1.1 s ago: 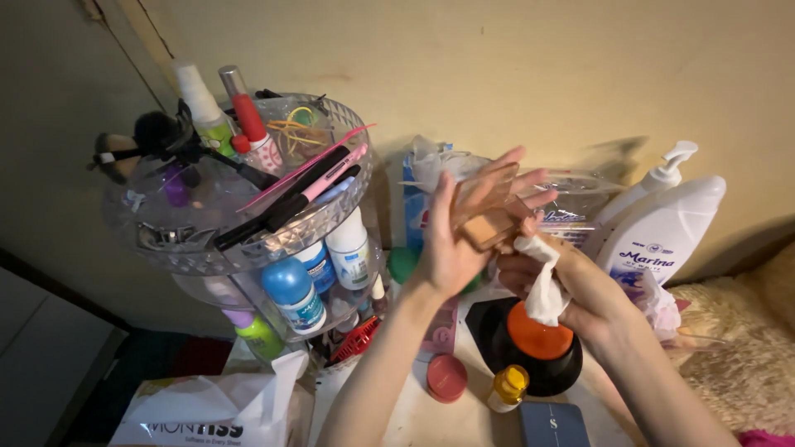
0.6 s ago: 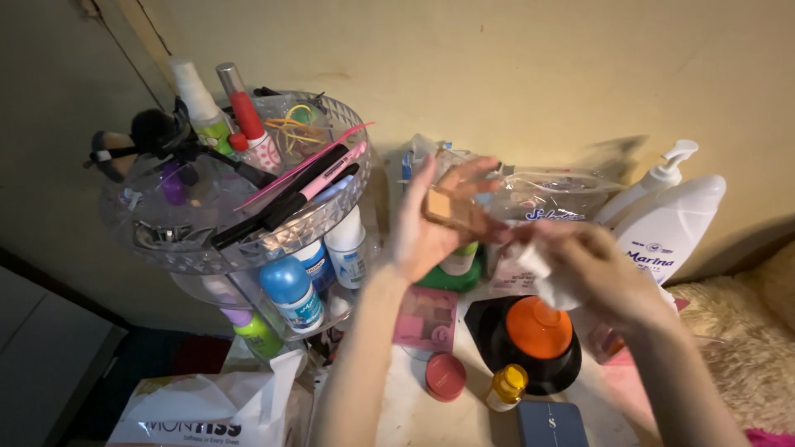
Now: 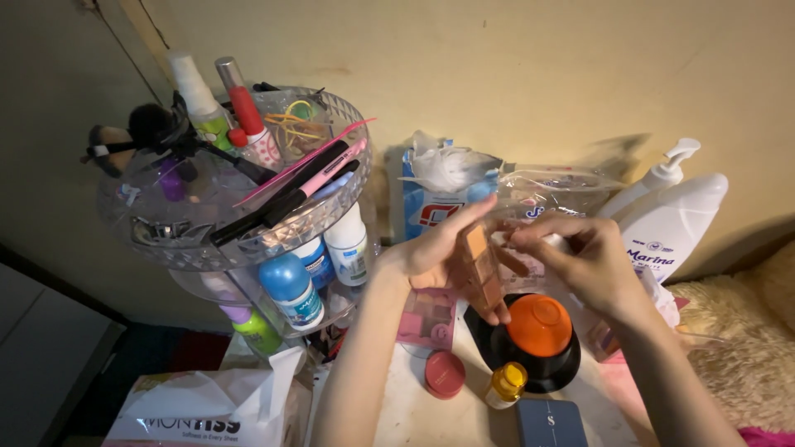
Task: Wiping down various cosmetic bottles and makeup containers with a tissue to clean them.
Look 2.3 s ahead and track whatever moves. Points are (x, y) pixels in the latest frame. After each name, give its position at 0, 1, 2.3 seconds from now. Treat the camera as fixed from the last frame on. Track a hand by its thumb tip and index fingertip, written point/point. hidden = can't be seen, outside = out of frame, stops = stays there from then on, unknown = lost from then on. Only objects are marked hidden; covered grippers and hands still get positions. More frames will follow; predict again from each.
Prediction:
brown eyeshadow palette: (481, 271) (479, 193) (455, 210)
crumpled white tissue: (528, 246) (529, 258) (463, 242)
left hand: (485, 196)/(518, 279) (462, 189)/(495, 150) (430, 188)/(492, 171)
right hand: (526, 241)/(518, 236) (544, 222)/(512, 207) (474, 269)/(469, 250)

